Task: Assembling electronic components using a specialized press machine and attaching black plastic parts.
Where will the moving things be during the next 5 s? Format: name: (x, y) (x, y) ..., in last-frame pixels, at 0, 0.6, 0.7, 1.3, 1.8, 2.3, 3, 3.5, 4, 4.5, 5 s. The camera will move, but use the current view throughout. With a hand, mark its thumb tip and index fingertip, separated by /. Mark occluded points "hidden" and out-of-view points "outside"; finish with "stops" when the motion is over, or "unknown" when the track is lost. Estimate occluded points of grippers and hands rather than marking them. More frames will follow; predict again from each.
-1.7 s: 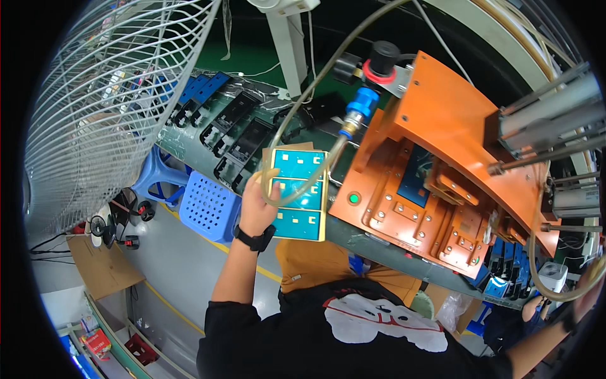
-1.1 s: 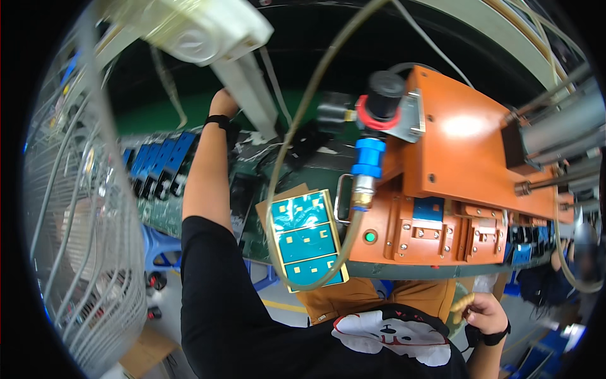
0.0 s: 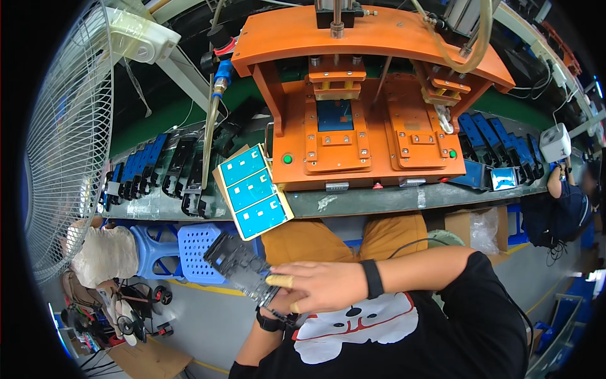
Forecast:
black plastic housing: (241, 268) (328, 115) (329, 116) (337, 126) (337, 126) (337, 126) (337, 126) (456, 182) (454, 194) (479, 189) (468, 192)
blue adhesive film: (261, 217) (261, 217) (261, 217) (261, 217) (261, 217) (261, 218) (231, 254) (331, 144) (329, 108) (327, 111) (330, 116)
left hand: (306, 289)/(303, 270) (307, 233)/(311, 217) (299, 223)/(303, 211) (291, 178)/(290, 159) (266, 204)/(261, 191) (291, 222)/(280, 212) (205, 260)/(205, 259) (317, 109)/(316, 101) (312, 95)/(314, 79) (315, 79)/(317, 61) (317, 94)/(320, 76)
right hand: (307, 311)/(295, 304) (346, 161)/(347, 147) (344, 158)/(345, 138) (294, 232)/(303, 200) (299, 233)/(305, 222) (303, 222)/(296, 213) (350, 185)/(348, 159) (514, 198)/(507, 189) (505, 218)/(497, 210) (517, 226)/(513, 219) (503, 233)/(497, 226)

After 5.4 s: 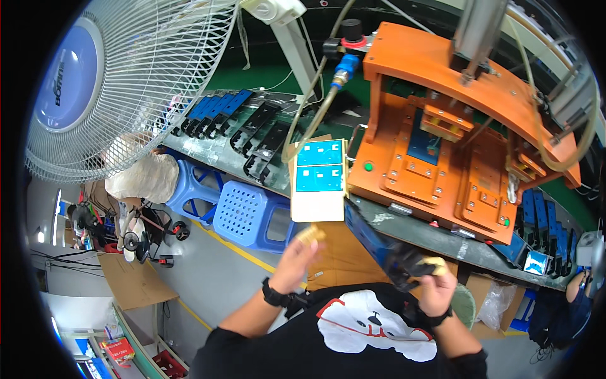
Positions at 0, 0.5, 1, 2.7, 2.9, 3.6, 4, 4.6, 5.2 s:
black plastic housing: (386, 248) (206, 151) (243, 111) (235, 107) stops
black plastic housing: hidden hidden hidden (322, 231) (389, 214) (422, 148) (421, 154) stops
left hand: (312, 242)/(317, 231) (215, 167)/(205, 146) (240, 122)/(235, 108) (329, 289)/(346, 254) (349, 275)/(362, 250) (362, 194)/(369, 179) (359, 196)/(366, 171) (341, 196)/(333, 179) (335, 190)/(331, 184)
right hand: (419, 275)/(420, 267) (304, 255)/(302, 243) (372, 250)/(373, 245) (365, 296)/(356, 290) (410, 287)/(409, 276) (407, 204)/(417, 177) (364, 266)/(364, 249) (345, 245)/(339, 226) (346, 242)/(339, 223)

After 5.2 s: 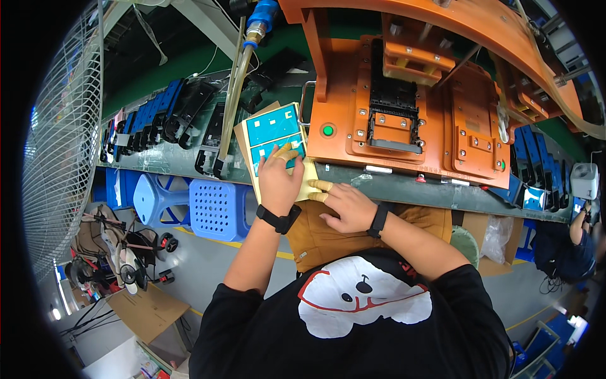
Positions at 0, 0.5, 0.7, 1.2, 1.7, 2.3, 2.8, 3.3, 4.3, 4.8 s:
black plastic housing: (393, 102) (393, 102) (393, 102) (395, 98) (510, 214) (442, 230) (440, 219) (437, 218) (209, 209) (174, 158)
blue adhesive film: (276, 154) (267, 150) (220, 153) (295, 207) (375, 113) (386, 82) (381, 82) (394, 82) stops
left hand: (301, 160)/(295, 153) (250, 144)/(252, 146) (191, 158)/(198, 154) (255, 183)/(266, 181) (345, 63)/(344, 64) (367, 58)/(370, 40) (366, 35)/(374, 19) (384, 51)/(387, 25) (216, 227)/(200, 195) (167, 172)/(169, 143)
right hand: (327, 215)/(314, 196) (327, 212)/(315, 194) (324, 214)/(312, 195) (392, 155)/(391, 137) (545, 265)/(553, 251) (505, 240)/(501, 229) (500, 238)/(496, 226) (495, 241)/(492, 229) (318, 207)/(310, 202) (336, 215)/(334, 211)

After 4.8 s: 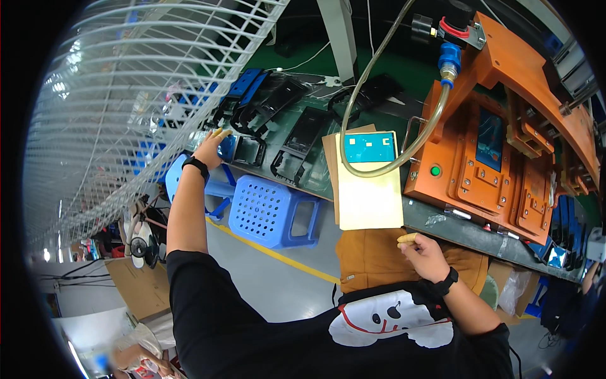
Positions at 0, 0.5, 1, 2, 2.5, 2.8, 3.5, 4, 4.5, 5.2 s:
black plastic housing: hidden hidden hidden (334, 260) (493, 190) (491, 151) (495, 164) stops
blue adhesive film: (369, 148) (369, 148) (369, 148) (369, 148) (369, 148) (369, 148) (369, 148) (372, 144) (396, 219) (440, 246)
yellow backing sheet: (370, 182) (370, 182) (370, 182) (370, 182) (370, 182) (370, 182) (367, 178) (361, 172) (409, 247) (472, 314)
left hand: (221, 160)/(231, 131) (229, 97)/(221, 82) (346, 35)/(347, 32) (320, 298)/(330, 288) (400, 271)/(403, 257) (405, 260)/(406, 247) (388, 221)/(389, 208) (351, 217)/(353, 212) (416, 262)/(414, 238) (421, 246)/(433, 228)
right hand: (402, 247)/(400, 243) (414, 237)/(410, 234) (409, 230)/(403, 231) (368, 316)/(362, 310) (487, 256)/(483, 248) (486, 198)/(483, 169) (468, 231)/(485, 183) (413, 235)/(417, 204) (420, 242)/(409, 238) (476, 319)/(477, 321)

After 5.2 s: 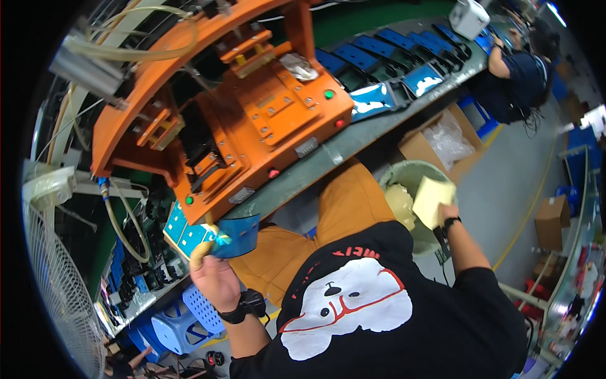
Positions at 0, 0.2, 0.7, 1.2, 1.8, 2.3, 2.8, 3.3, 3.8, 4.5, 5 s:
black plastic housing: (201, 147) (201, 147) (193, 133) (381, 150) (375, 147) (105, 116) hidden hidden hidden hidden hidden
black plastic housing: (155, 255) (155, 255) (155, 255) (155, 255) (155, 255) (155, 255) (155, 255) (155, 255) (155, 255) (208, 289) (218, 171)
blue adhesive film: (232, 237) (255, 230) (237, 235) (208, 161) (208, 130) (192, 141) stops
yellow backing sheet: (433, 201) (405, 207) hidden hidden hidden hidden hidden hidden hidden hidden hidden
left hand: (209, 255)/(205, 238) (242, 241)/(234, 227) (215, 240)/(212, 226) (184, 144)/(183, 133) (190, 121)/(185, 107) (197, 150)/(187, 133) (215, 267)/(207, 259) (209, 281)/(204, 274) (172, 259)/(155, 261) (221, 319)/(232, 292) (254, 262)/(247, 238)
right hand: (440, 200)/(444, 199) (406, 174)/(416, 164) (203, 184)/(202, 179) (447, 142)/(435, 141) (444, 141)/(428, 141) outside unknown

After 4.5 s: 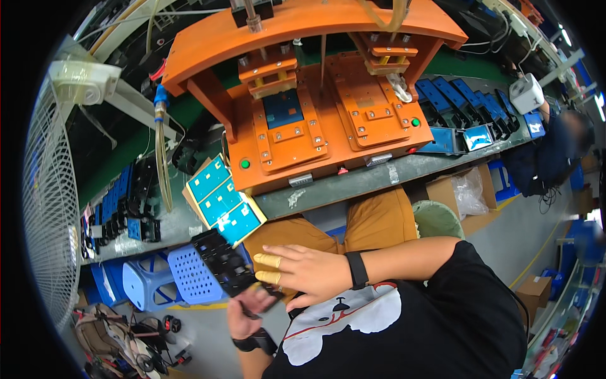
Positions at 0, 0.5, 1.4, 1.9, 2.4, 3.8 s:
black plastic housing: (227, 265) (307, 150) (297, 127) (297, 127) (297, 127) (384, 211)
blue adhesive film: (237, 224) (237, 224) (237, 224) (237, 224) (234, 223) (288, 110)
left hand: (231, 301)/(248, 274) (292, 252)/(289, 226) (252, 237)/(219, 213) (266, 222)/(242, 207) (250, 225)/(245, 220) (264, 84)/(263, 67)
right hand: (291, 304)/(262, 275) (348, 199)/(336, 190) (287, 220)/(259, 180) (275, 232)/(262, 213) (280, 228)/(267, 220) (455, 193)/(448, 183)

